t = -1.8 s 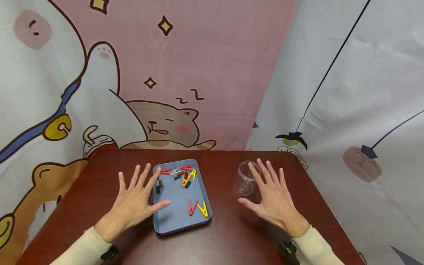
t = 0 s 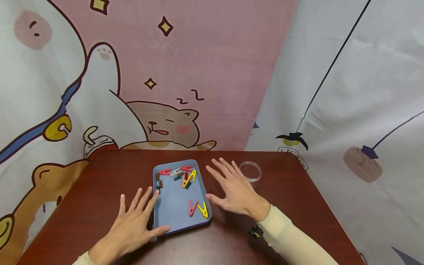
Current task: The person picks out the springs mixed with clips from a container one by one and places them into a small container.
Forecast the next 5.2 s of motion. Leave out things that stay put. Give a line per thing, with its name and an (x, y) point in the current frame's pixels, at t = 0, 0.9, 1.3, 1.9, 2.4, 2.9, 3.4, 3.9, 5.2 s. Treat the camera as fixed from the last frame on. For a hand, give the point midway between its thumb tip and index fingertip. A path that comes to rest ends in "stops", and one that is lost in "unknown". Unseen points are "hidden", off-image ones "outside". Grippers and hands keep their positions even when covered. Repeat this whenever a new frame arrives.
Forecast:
brown spring: (161, 183) (161, 183) (161, 183) (161, 183) (161, 183) (168, 178) (168, 178) (168, 178) (180, 174)
right hand: (211, 182) (194, 183) (189, 181) (177, 181) (171, 182) (171, 181) (170, 181) (170, 180) (182, 176)

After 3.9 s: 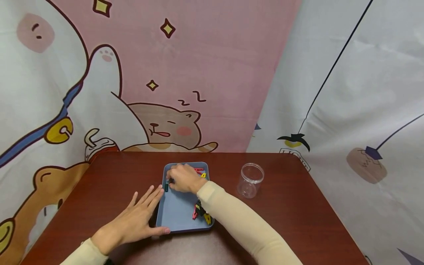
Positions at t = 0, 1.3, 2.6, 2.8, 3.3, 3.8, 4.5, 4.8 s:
brown spring: (171, 180) (182, 176) (212, 174) (217, 172) (232, 168) (245, 166) (252, 170) (248, 193)
right hand: (172, 182) (184, 178) (213, 177) (219, 174) (235, 169) (248, 167) (255, 171) (255, 170)

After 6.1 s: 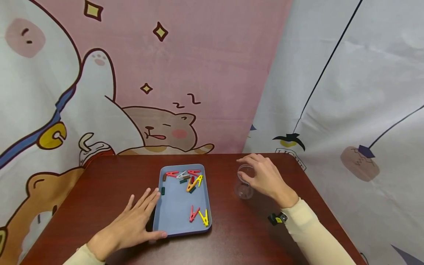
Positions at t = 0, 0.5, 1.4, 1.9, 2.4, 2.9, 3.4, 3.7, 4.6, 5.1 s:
dark red spring: (192, 180) (192, 180) (192, 180) (192, 180) (192, 180) (192, 180) (192, 180) (192, 180) (192, 180) (187, 191)
orange clip: (190, 185) (190, 185) (190, 185) (190, 185) (190, 185) (180, 194) (175, 198) stops
right hand: (243, 168) (230, 169) (206, 173) (192, 175) (190, 177) (183, 186) stops

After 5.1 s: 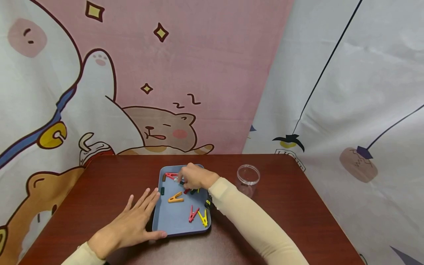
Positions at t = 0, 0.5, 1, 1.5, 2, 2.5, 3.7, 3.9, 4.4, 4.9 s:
dark green spring: (183, 181) (185, 180) (191, 177) (198, 174) (209, 173) (220, 171) (241, 171) (243, 171) (243, 172) (240, 196)
dark red spring: (186, 191) (177, 184) stops
right hand: (185, 184) (186, 183) (192, 180) (201, 177) (212, 176) (223, 175) (244, 175) (245, 174) stops

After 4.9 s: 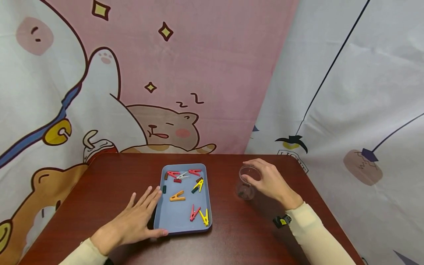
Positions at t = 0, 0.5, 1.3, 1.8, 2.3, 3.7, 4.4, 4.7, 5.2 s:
right hand: (248, 171) (247, 171) (230, 168) (212, 167) (197, 169) (172, 180) stops

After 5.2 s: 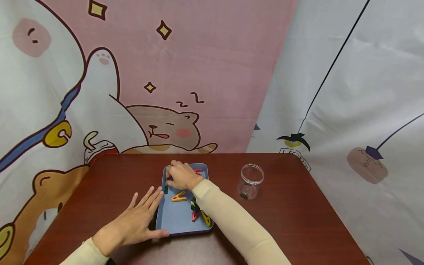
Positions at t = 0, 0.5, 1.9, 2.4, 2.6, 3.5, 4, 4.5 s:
brown spring: (168, 179) (170, 179) (175, 178) (177, 178) (180, 178) (197, 180) (209, 180) (223, 175)
right hand: (171, 181) (171, 183) (176, 181) (180, 182) (182, 183) (200, 184) (212, 181) (226, 177)

